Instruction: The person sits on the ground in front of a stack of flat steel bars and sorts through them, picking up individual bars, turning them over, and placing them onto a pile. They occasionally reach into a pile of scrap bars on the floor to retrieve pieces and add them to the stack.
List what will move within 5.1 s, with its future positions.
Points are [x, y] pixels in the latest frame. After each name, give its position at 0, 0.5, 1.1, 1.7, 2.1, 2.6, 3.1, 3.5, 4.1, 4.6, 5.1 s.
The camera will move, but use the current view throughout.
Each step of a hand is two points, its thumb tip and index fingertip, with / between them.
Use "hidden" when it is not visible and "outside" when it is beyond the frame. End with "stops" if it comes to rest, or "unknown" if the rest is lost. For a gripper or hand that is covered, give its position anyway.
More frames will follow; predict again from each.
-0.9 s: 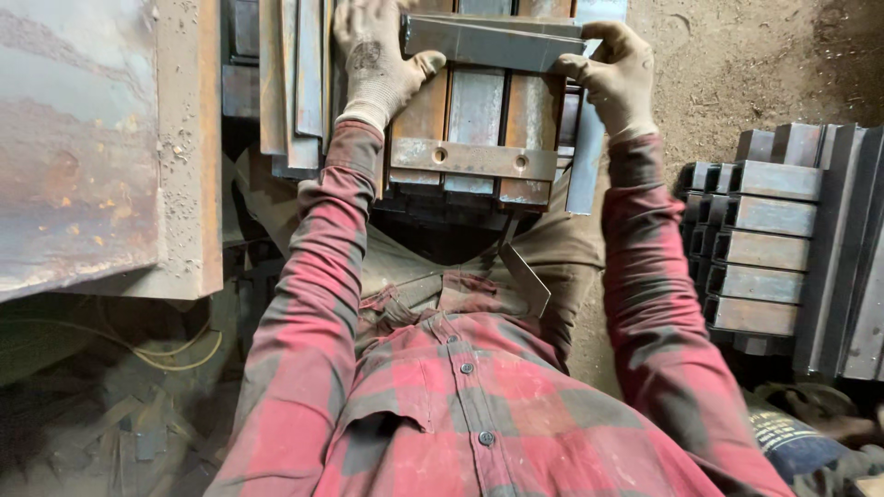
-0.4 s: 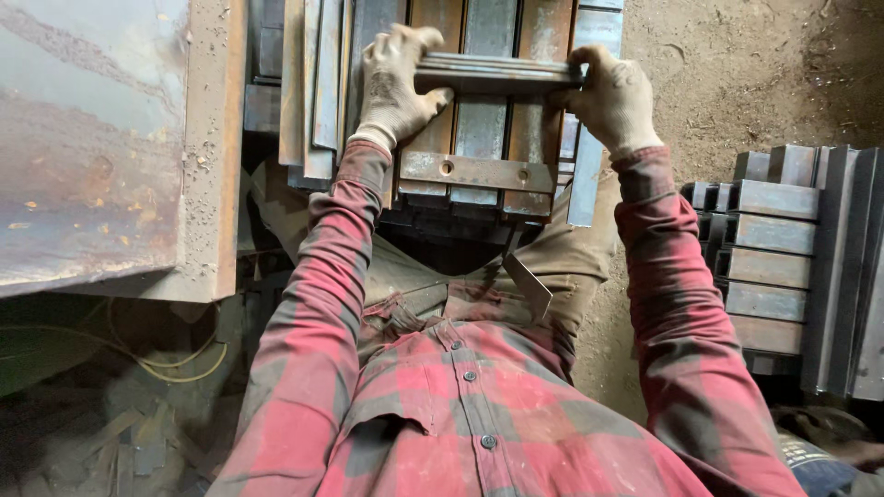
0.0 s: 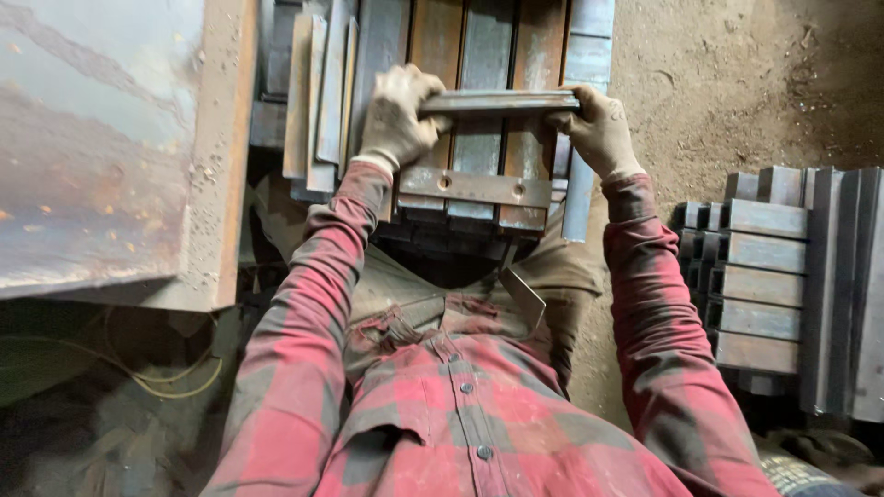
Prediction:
stack of grey flat steel bars: [497, 102] [493, 102] [505, 154] outside outside outside outside outside hidden hidden hidden
single blue-grey flat steel bar: [579, 191] [579, 191] [579, 191] [579, 191] [579, 191] [579, 191] [579, 191] [579, 191] [579, 191] [581, 167] [578, 170]
left hand: [447, 118]/[440, 93] [448, 117]/[440, 98] [456, 109]/[443, 56] [447, 88]/[434, 78] [447, 87]/[433, 81] [446, 86]/[433, 83] [451, 89]/[436, 87] [429, 90]/[423, 82] [349, 93]/[319, 65] [354, 85]/[321, 90] [369, 65]/[339, 69]
right hand: [550, 115]/[555, 99] [547, 118]/[562, 88] [554, 196]/[556, 211] [643, 0]/[621, 46] outside outside outside [636, 110]/[634, 131] [624, 259]/[625, 254] [569, 221]/[570, 211] [577, 214]/[580, 204]

